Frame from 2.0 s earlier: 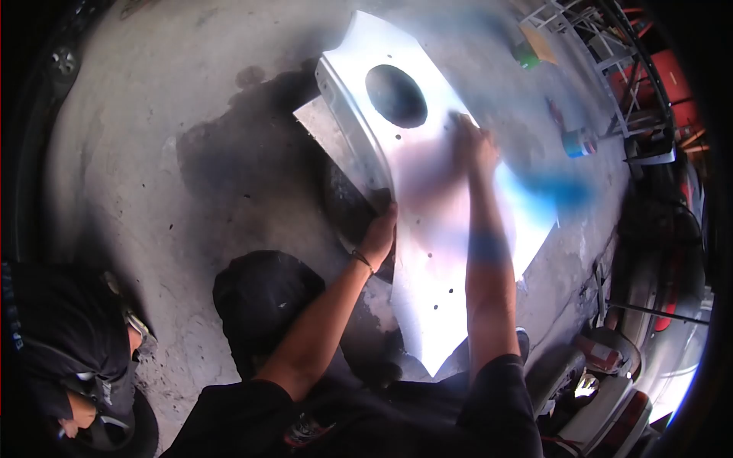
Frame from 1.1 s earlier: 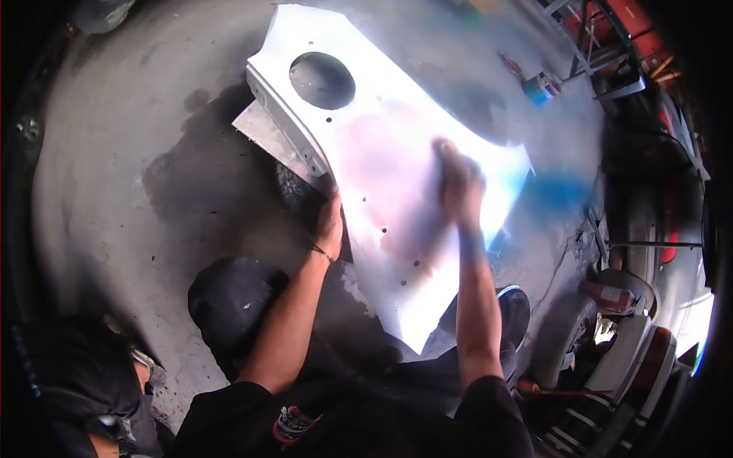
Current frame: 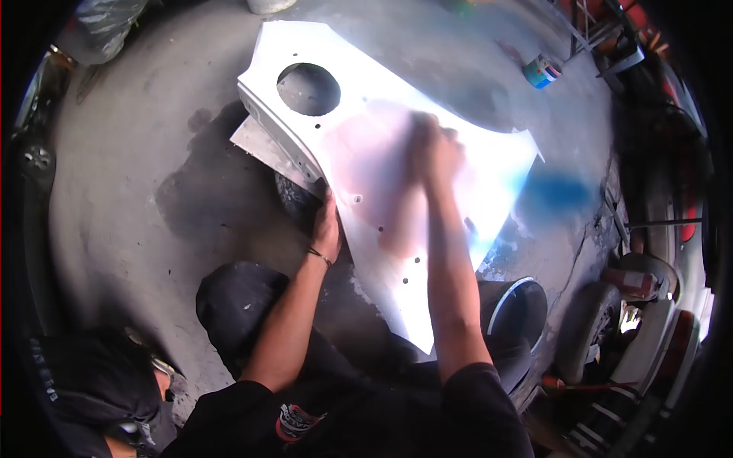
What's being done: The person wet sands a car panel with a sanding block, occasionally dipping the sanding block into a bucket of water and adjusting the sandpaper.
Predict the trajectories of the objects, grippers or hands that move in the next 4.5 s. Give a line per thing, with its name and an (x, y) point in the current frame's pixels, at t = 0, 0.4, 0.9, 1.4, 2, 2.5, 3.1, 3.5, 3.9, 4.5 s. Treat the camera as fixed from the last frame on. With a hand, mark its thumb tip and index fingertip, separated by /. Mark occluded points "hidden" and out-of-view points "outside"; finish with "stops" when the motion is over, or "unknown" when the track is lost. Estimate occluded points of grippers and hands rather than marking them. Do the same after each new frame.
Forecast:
tan sanding block: (424, 129) (374, 112) (377, 122) (449, 161) (535, 234) (576, 249) (573, 253) (569, 253) (565, 249) (556, 250)
left hand: (327, 190)/(346, 188) (326, 187)/(346, 186) (327, 189)/(347, 187) (326, 188)/(344, 189) (398, 138)/(351, 116) (472, 243)/(444, 213) (485, 177)/(473, 147) (416, 109)/(390, 89) (507, 227)/(502, 191) (494, 250)/(492, 219)
right hand: (423, 132)/(428, 121) (381, 124)/(387, 107) (380, 136)/(383, 116) (449, 183)/(454, 159) (530, 244)/(537, 223) (567, 260)/(579, 242) (564, 265)/(577, 247) (565, 264)/(572, 248) (562, 259)/(570, 243) (558, 262)/(560, 247)

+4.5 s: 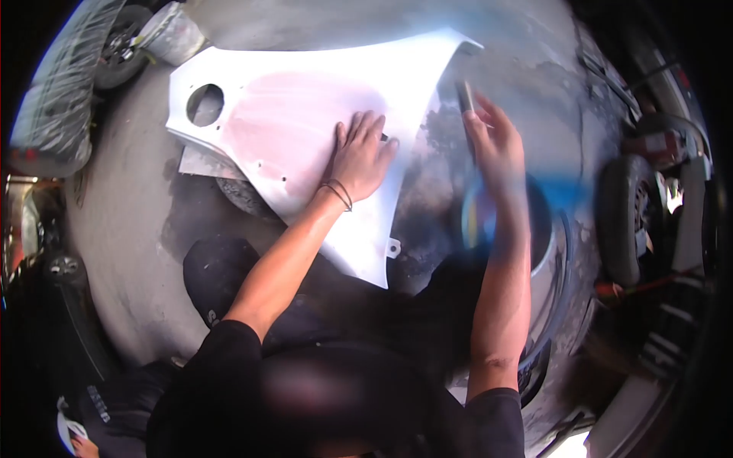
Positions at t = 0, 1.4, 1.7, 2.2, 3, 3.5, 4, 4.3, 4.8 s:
tan sanding block: (466, 105) (506, 169) (506, 169) hidden hidden hidden hidden hidden hidden
dark sandpaper sheet with yellow backing: hidden hidden (520, 210) (523, 213) (334, 147) (311, 126) (327, 174) (322, 162) (325, 177)
left hand: (397, 144)/(384, 116) (509, 171)/(500, 150) (506, 171)/(498, 148) (505, 203)/(518, 193) (308, 128)/(310, 125) (287, 154)/(275, 146) (312, 170)/(315, 138) (304, 158)/(304, 145) (316, 160)/(317, 153)
right hand: (471, 115)/(477, 100) (490, 212)/(496, 214) (508, 220)/(510, 215) (543, 195)/(538, 192) (375, 133)/(380, 119) (360, 126)/(359, 115) (329, 172)/(340, 140) (346, 149)/(350, 144) (345, 156)/(349, 155)

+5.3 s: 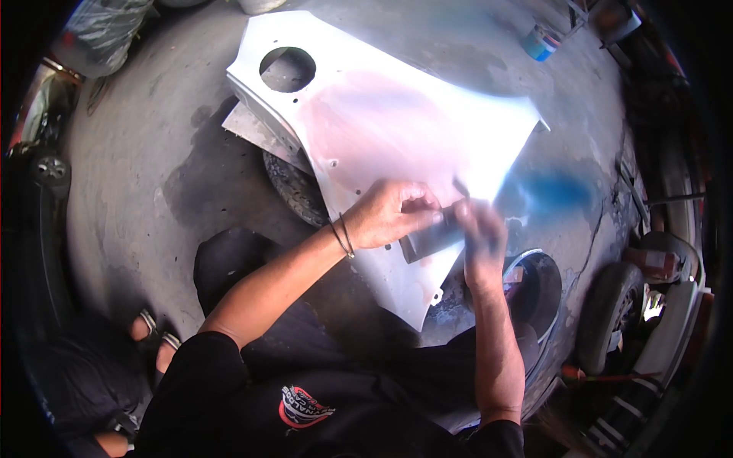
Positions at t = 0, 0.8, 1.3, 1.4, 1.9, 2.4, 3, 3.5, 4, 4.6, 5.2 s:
tan sanding block: hidden hidden hidden hidden hidden hidden hidden (505, 217) (424, 174) (413, 184) (426, 183)
dark sandpaper sheet with yellow backing: (432, 236) (435, 233) (440, 239) (441, 235) (513, 192) hidden hidden (474, 208) (406, 185) (393, 186) (396, 175)
left hand: (437, 217)/(435, 214) (441, 211)/(436, 211) (446, 209)/(443, 216) (441, 205)/(441, 210) (512, 170)/(518, 162) (526, 286)/(520, 284) (524, 278)/(522, 270) (481, 167)/(500, 175) (393, 162)/(423, 160) (379, 146)/(427, 153) (377, 137)/(417, 136)
right hand: (462, 211)/(455, 213) (469, 202)/(457, 189) (469, 208)/(459, 204) (467, 206)/(455, 201) (519, 213)/(500, 217) (508, 289)/(513, 284) (524, 293)/(525, 300) (507, 229)/(527, 195) (408, 186)/(448, 154) (394, 213)/(435, 169) (413, 214)/(445, 172)

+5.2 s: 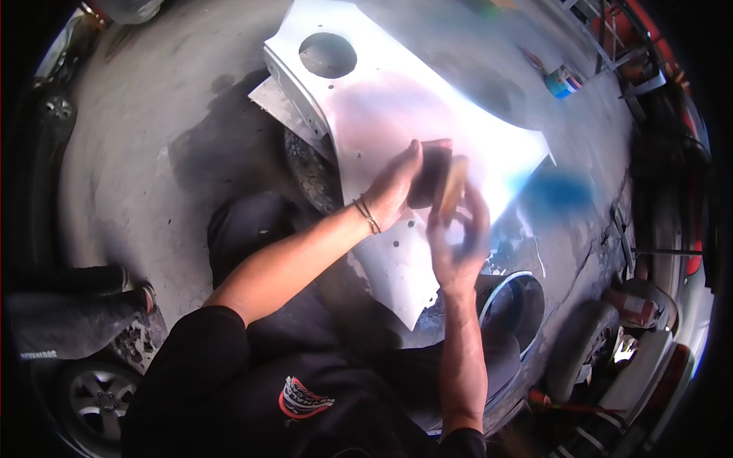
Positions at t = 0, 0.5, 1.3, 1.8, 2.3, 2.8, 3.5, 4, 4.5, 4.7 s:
tan sanding block: (452, 189) (445, 185) (440, 185) (444, 181) (442, 179) (439, 186) (485, 226) (484, 251) (482, 273) (397, 237)
dark sandpaper sheet with yellow backing: (427, 176) (436, 164) (423, 184) (431, 181) (430, 178) (428, 182) hidden hidden hidden hidden
left hand: (420, 139)/(451, 146) (423, 150)/(459, 156) (411, 147)/(452, 145) (425, 171)/(447, 149) (432, 166)/(439, 138) (426, 169)/(452, 169) (480, 204)/(487, 200) (504, 175)/(501, 180) (332, 166)/(347, 177) (335, 159)/(349, 172)
right hand: (434, 215)/(472, 182) (423, 211)/(455, 182) (426, 214)/(456, 184) (431, 213)/(453, 184) (434, 211)/(447, 179) (437, 215)/(447, 198) (483, 229)/(491, 213) (482, 303)/(485, 298) (477, 282)/(480, 258) (413, 251)/(403, 232)

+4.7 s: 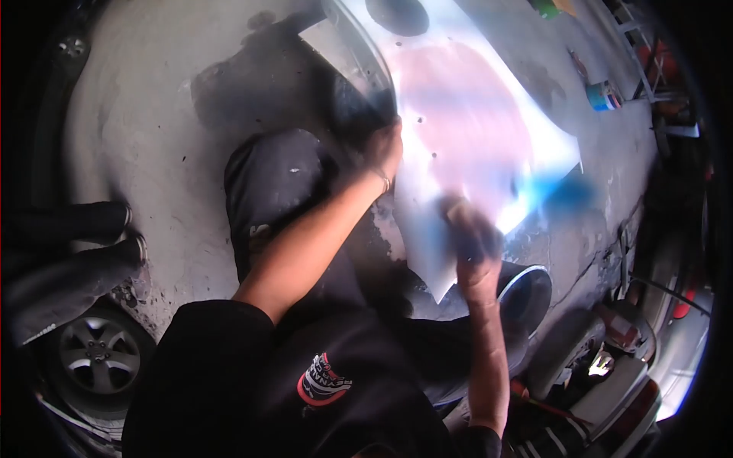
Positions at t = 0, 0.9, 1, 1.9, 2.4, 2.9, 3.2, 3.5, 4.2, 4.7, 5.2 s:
tan sanding block: (456, 213) (420, 142) (413, 163) (402, 69) (389, 52) (394, 87) (406, 72) (434, 38) (441, 80) (454, 105) (461, 120)
left hand: (395, 118)/(403, 134) (385, 113)/(401, 124) (385, 113)/(399, 127) (401, 125)/(418, 129) (402, 129)/(409, 129) (397, 129)/(411, 136) (405, 131)/(416, 148) (405, 131)/(416, 151) (398, 114)/(410, 132) (251, 75)/(249, 74) (377, 68)/(368, 79)
right hand: (468, 229)/(465, 210) (425, 158)/(425, 136) (420, 168)/(417, 146) (403, 82)/(403, 69) (395, 71)/(394, 58) (398, 93)/(393, 71) (411, 89)/(407, 70) (437, 58)/(433, 41) (448, 98)/(447, 73) (453, 119)/(459, 95) (423, 204)/(421, 188)

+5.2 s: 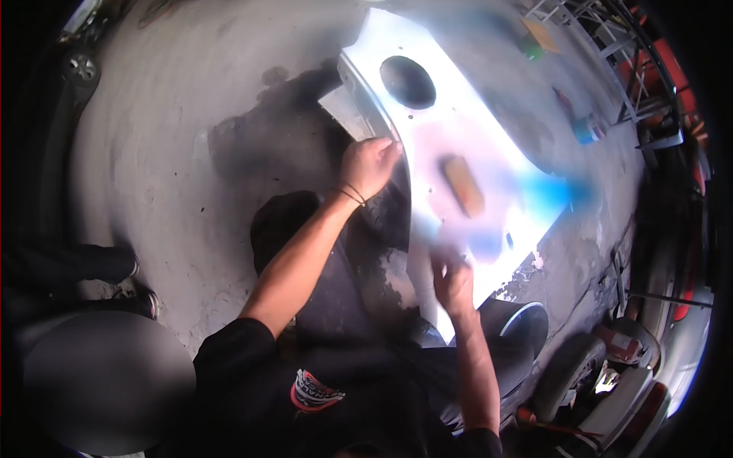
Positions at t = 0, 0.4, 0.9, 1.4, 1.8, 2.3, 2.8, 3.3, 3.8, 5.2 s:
tan sanding block: (463, 185) (463, 185) (463, 185) (463, 185) (463, 185) (463, 185) (463, 185) (463, 185) (456, 174) (417, 173)
left hand: (396, 148)/(387, 156) (401, 147)/(400, 154) (416, 186)/(405, 194) (416, 176)/(410, 185) (416, 175)/(411, 182) (408, 166)/(403, 166) (400, 171)/(399, 176) (408, 189)/(398, 200) (408, 177)/(410, 195) (390, 188)/(410, 209)
right hand: (433, 263)/(432, 250) (423, 351)/(401, 351) (433, 314)/(428, 314) (498, 366)/(422, 361) (475, 374)/(391, 367) (459, 416)/(376, 400) outside/(391, 431) (442, 431)/(383, 392) (444, 182)/(454, 171) (413, 187)/(415, 165)

